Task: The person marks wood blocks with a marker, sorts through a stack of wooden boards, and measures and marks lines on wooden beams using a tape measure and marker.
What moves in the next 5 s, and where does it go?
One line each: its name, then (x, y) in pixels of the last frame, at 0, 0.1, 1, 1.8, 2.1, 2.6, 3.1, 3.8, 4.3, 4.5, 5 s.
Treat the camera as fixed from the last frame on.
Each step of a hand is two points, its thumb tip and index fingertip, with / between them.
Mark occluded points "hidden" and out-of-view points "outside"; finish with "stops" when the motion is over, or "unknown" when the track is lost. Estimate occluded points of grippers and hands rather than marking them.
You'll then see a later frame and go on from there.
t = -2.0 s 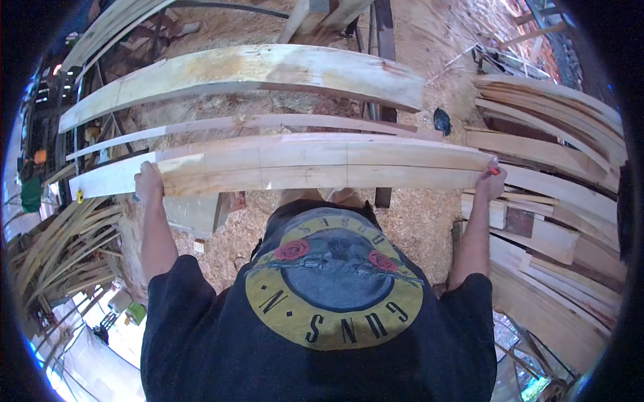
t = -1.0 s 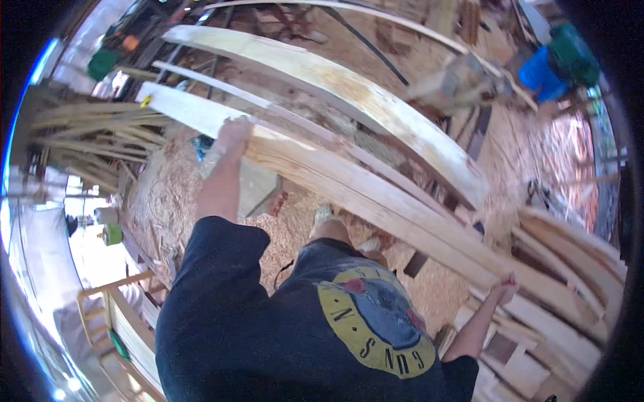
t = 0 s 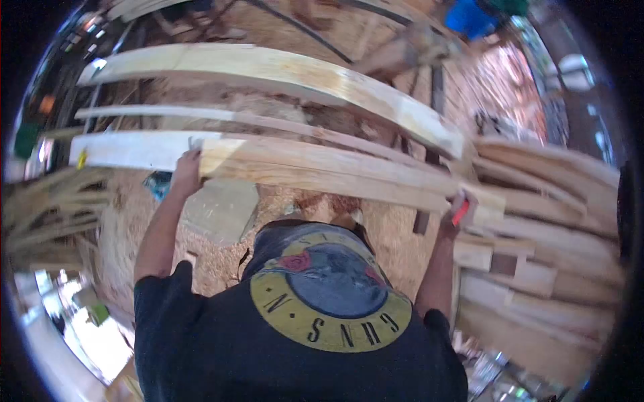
pair of pale wooden beams: (334, 173) (337, 171) (374, 182) stops
red carpenter pencil: (460, 212) (457, 217) (402, 211) (460, 185) (440, 171) (436, 167) (434, 165) (434, 164) (432, 167) stops
black and yellow tape measure: hidden hidden (375, 216) (359, 172) (363, 163) (357, 161) (354, 159) (355, 158) (355, 159) (354, 159) (356, 164)
left hand: (206, 175)/(205, 152) (204, 169)/(203, 151) (393, 231)/(390, 194) (362, 176)/(361, 168) (369, 166)/(363, 161) (362, 162)/(355, 159) (359, 162)/(353, 157) (360, 161)/(355, 158) stops
right hand: (462, 195)/(462, 192) (460, 198)/(460, 196) (389, 214)/(384, 203) (452, 195)/(451, 197) (439, 182)/(436, 180) (433, 177)/(431, 174) stops

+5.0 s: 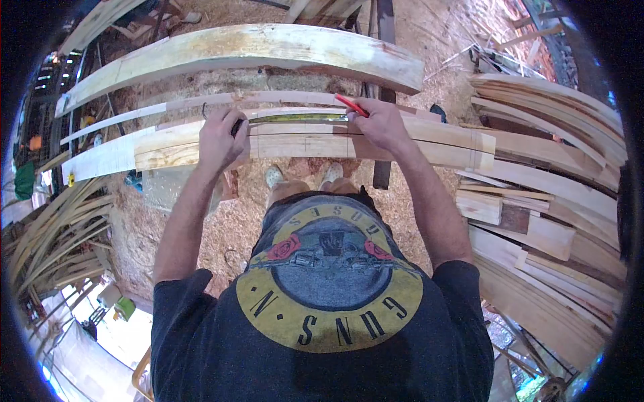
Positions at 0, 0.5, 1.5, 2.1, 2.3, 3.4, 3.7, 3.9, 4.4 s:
red carpenter pencil: (352, 106) (354, 103) (404, 146) (351, 136) (349, 136) (354, 138) stops
left hand: (245, 122)/(241, 119) (245, 124)/(242, 119) (239, 115)/(236, 113) (243, 108)/(240, 100) stops
right hand: (350, 116)/(353, 111) (352, 115)/(352, 111) (394, 130)/(379, 132) (330, 126)/(331, 120) (328, 126)/(328, 121) (331, 124)/(332, 119) stops

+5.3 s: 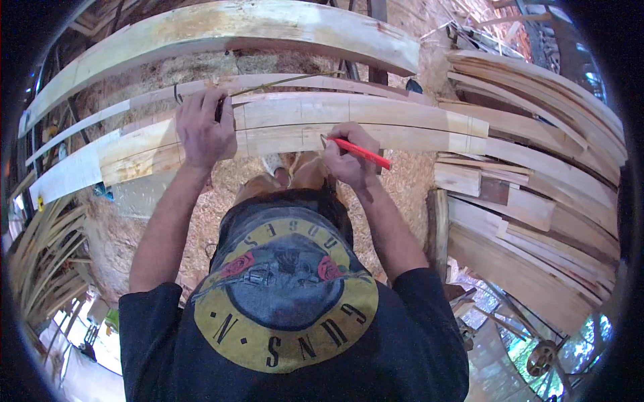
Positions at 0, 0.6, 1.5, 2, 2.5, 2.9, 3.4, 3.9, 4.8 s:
red carpenter pencil: (359, 152) (365, 146) (365, 153) (367, 151) (404, 150) (458, 182) (509, 179) (513, 166) (499, 154)
black and yellow tape measure: (219, 108) (221, 107) (221, 107) (221, 106) (221, 107) (229, 106) (450, 120) (454, 120) (453, 126)
left hand: (228, 100)/(225, 92) (229, 100)/(226, 93) (231, 99)/(226, 93) (230, 100)/(227, 93) (230, 100)/(228, 95) (240, 97)/(239, 93) (454, 119)/(452, 114) (457, 120)/(455, 116) (454, 124)/(456, 121)
right hand: (331, 141)/(334, 135) (333, 138)/(335, 134) (340, 139)/(341, 134) (344, 142)/(346, 138) (384, 130)/(377, 125) (452, 166)/(441, 159) (506, 166)/(502, 160) (511, 154)/(505, 148) (493, 139)/(493, 135)

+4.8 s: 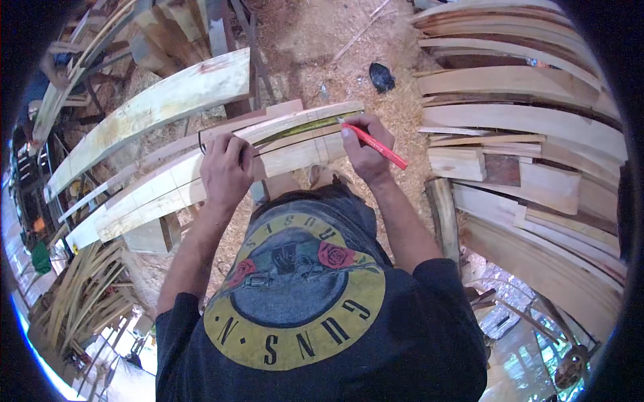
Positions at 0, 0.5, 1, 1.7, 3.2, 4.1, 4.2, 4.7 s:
red carpenter pencil: (374, 145) (378, 144) (378, 142) (370, 129) stops
black and yellow tape measure: (241, 154) (243, 155) (230, 145) (222, 149) stops
left hand: (249, 149)/(244, 146) (250, 148)/(244, 147) (241, 139)/(236, 139) (228, 140)/(225, 141) stops
right hand: (348, 127)/(351, 121) (351, 129)/(353, 123) (351, 129)/(354, 122) (345, 120)/(346, 115) (346, 119)/(347, 114) stops

